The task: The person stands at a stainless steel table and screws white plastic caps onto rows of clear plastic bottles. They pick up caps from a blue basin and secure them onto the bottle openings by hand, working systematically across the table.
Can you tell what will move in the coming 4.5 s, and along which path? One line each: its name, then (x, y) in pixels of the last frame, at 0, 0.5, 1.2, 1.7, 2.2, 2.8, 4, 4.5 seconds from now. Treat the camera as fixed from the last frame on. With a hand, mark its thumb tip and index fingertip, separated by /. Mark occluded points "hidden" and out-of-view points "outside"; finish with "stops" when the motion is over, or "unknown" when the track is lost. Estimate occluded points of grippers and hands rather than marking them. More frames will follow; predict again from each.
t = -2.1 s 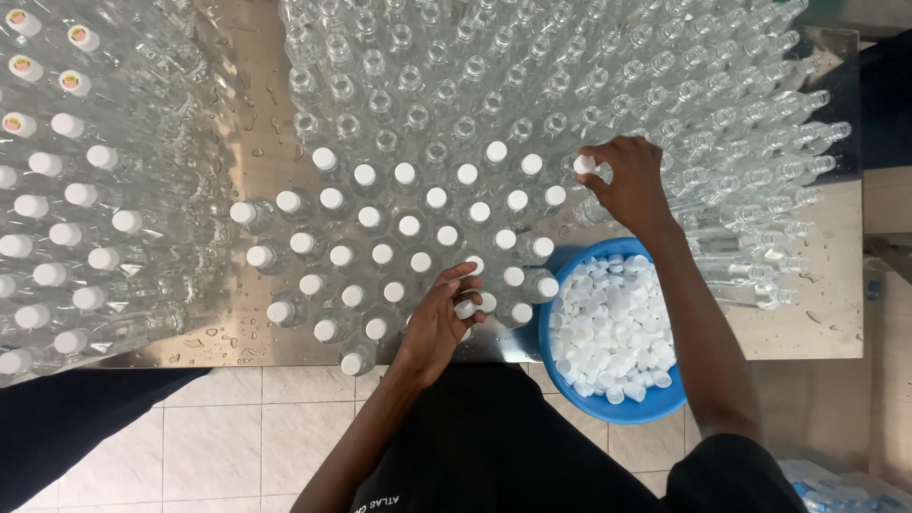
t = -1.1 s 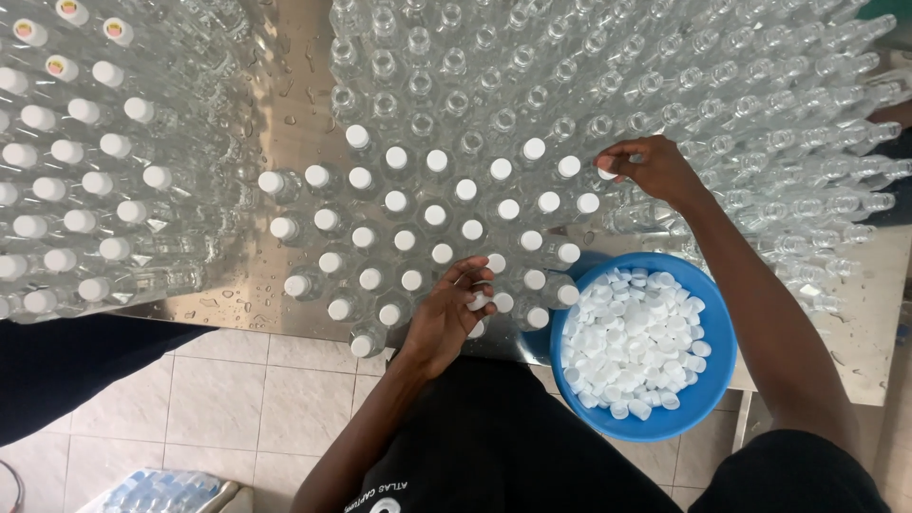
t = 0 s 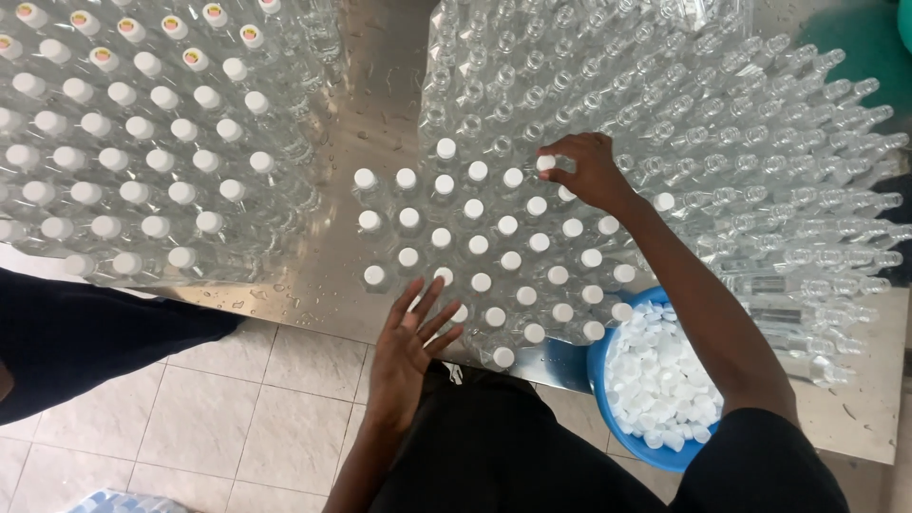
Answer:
clear bottle with white cap: (375, 190) (375, 190) (375, 190) (322, 196) (304, 299) (338, 323) (337, 202) (318, 49)
left hand: (406, 318)/(423, 279) (321, 334)/(323, 310) (384, 217)/(378, 169) (340, 224)/(328, 174) (299, 334)/(341, 282) (317, 346)/(354, 295) (325, 225)/(329, 182) (364, 200)/(293, 118)
right hand: (540, 175)/(539, 156) (531, 162)/(532, 160) (550, 191)/(557, 171) (437, 301)/(445, 269) (362, 303)/(380, 270) (394, 338)/(420, 324) (412, 186)/(425, 210) (332, 11)/(353, 16)

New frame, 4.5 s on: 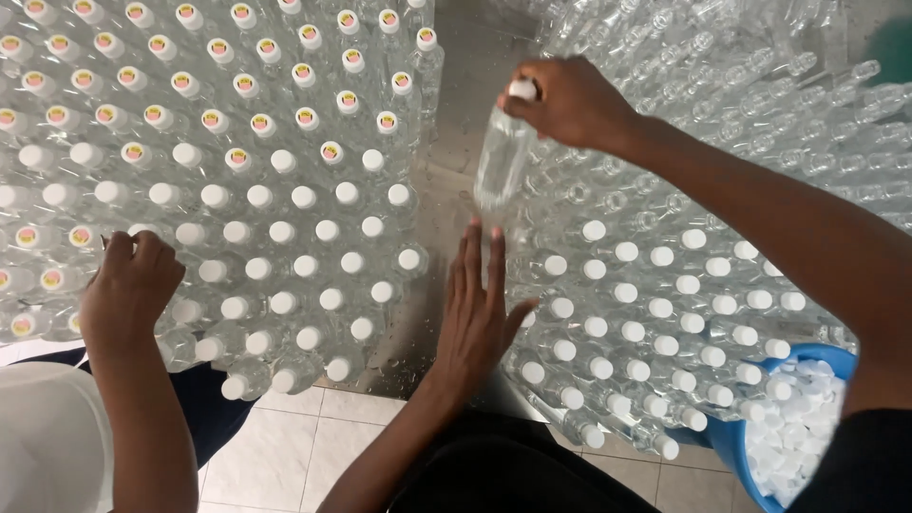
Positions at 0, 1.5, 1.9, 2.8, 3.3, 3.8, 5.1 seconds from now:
clear bottle with white cap: (504, 154) hidden hidden hidden hidden (452, 22) (452, 22)
clear bottle with white cap: (519, 319) (483, 294) (502, 313) (531, 386) (545, 363) (553, 377) (508, 215)
left hand: (538, 300)/(492, 237) (496, 301)/(489, 290) (521, 356)/(499, 300) (530, 419)/(542, 357) (538, 397)/(539, 331) (544, 419)/(542, 350) (523, 258)/(473, 196)
right hand: (500, 102)/(516, 102) (674, 383)/(647, 356) (619, 345)/(605, 303) (589, 395)/(597, 357) (602, 371)/(603, 325) (595, 375)/(622, 359) (530, 181)/(530, 179)

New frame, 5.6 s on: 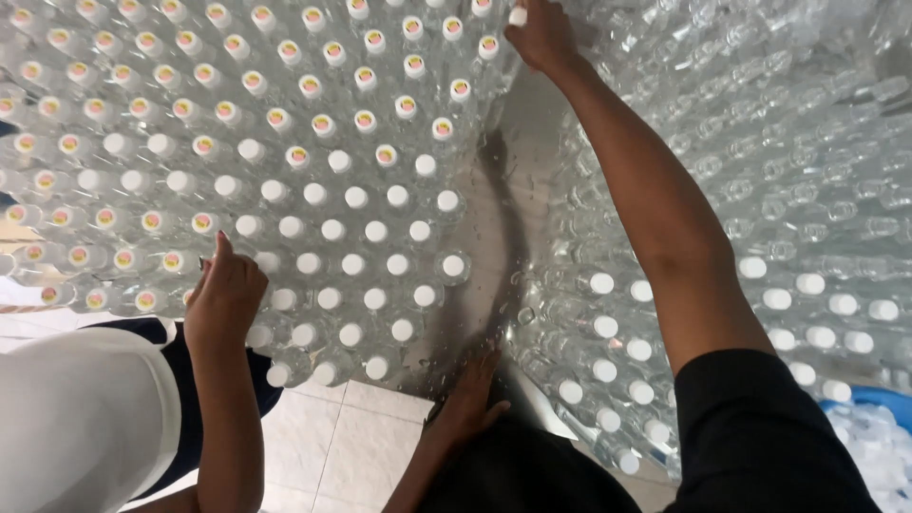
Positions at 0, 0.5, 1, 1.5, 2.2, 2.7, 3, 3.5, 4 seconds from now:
clear bottle with white cap: (551, 379) (529, 354) (500, 313) (538, 346) (563, 418) (533, 452) (529, 338) (538, 236) (511, 83)
left hand: (511, 401)/(500, 345) (539, 375)/(534, 333) (508, 318)/(510, 312) (545, 385)/(528, 338) (543, 460)/(554, 420) (509, 458)/(545, 463) (518, 389)/(502, 346) (554, 326)/(506, 254) (506, 356)/(493, 307)
right hand: (503, 42)/(516, 24) (657, 268)/(640, 241) (699, 392)/(671, 361) (602, 349)/(586, 304) (615, 420)/(625, 386) (599, 438)/(614, 402) (542, 296)/(585, 318) (528, 186)/(539, 182) (522, 114)/(537, 97)

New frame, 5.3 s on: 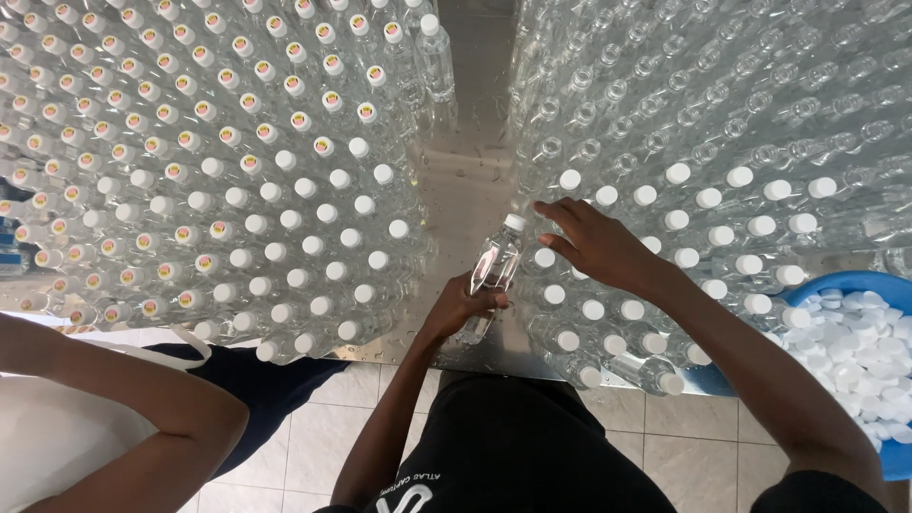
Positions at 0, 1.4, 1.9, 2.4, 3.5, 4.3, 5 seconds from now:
clear bottle with white cap: (492, 278) (484, 250) (448, 137) (411, 84) stops
clear bottle with white cap: (534, 266) (534, 266) (534, 266) (534, 266) (481, 271) (488, 273) (496, 308)
left hand: (509, 295)/(502, 280) (467, 298)/(449, 251) (490, 297)/(452, 243) (496, 309)/(481, 265) (499, 278)/(495, 274) (497, 307)/(498, 276) (491, 348)/(494, 320)
right hand: (543, 234)/(536, 211) (512, 222)/(533, 226) (426, 114)/(442, 112) (515, 239)/(532, 231) (546, 232)/(540, 222) (527, 250)/(524, 223) (536, 296)/(536, 273)

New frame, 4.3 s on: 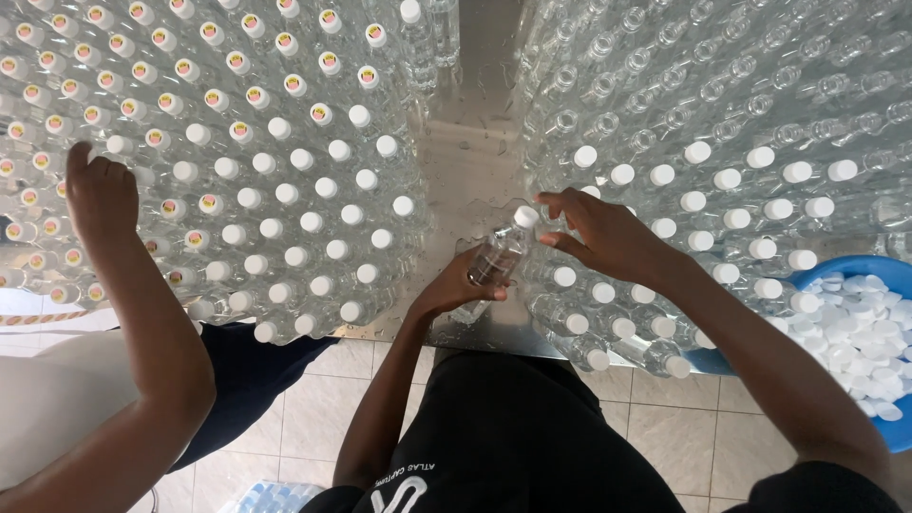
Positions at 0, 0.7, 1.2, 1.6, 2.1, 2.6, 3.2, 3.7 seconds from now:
clear bottle with white cap: (499, 256) (508, 295) (523, 292) (511, 303) (492, 354) (490, 258) (440, 136) (401, 75)
left hand: (508, 293)/(508, 260) (504, 336)/(507, 307) (510, 331)/(501, 282) (505, 355)/(512, 308) (481, 380)/(522, 376) (464, 278)/(464, 235) (498, 277)/(459, 224) (506, 280)/(485, 234)
right hand: (544, 236)/(541, 207) (550, 283)/(549, 259) (554, 253)/(579, 286) (557, 293)/(552, 263) (556, 361)/(560, 310) (540, 223)/(564, 229) (430, 108)/(442, 99) (422, 103)/(429, 63)

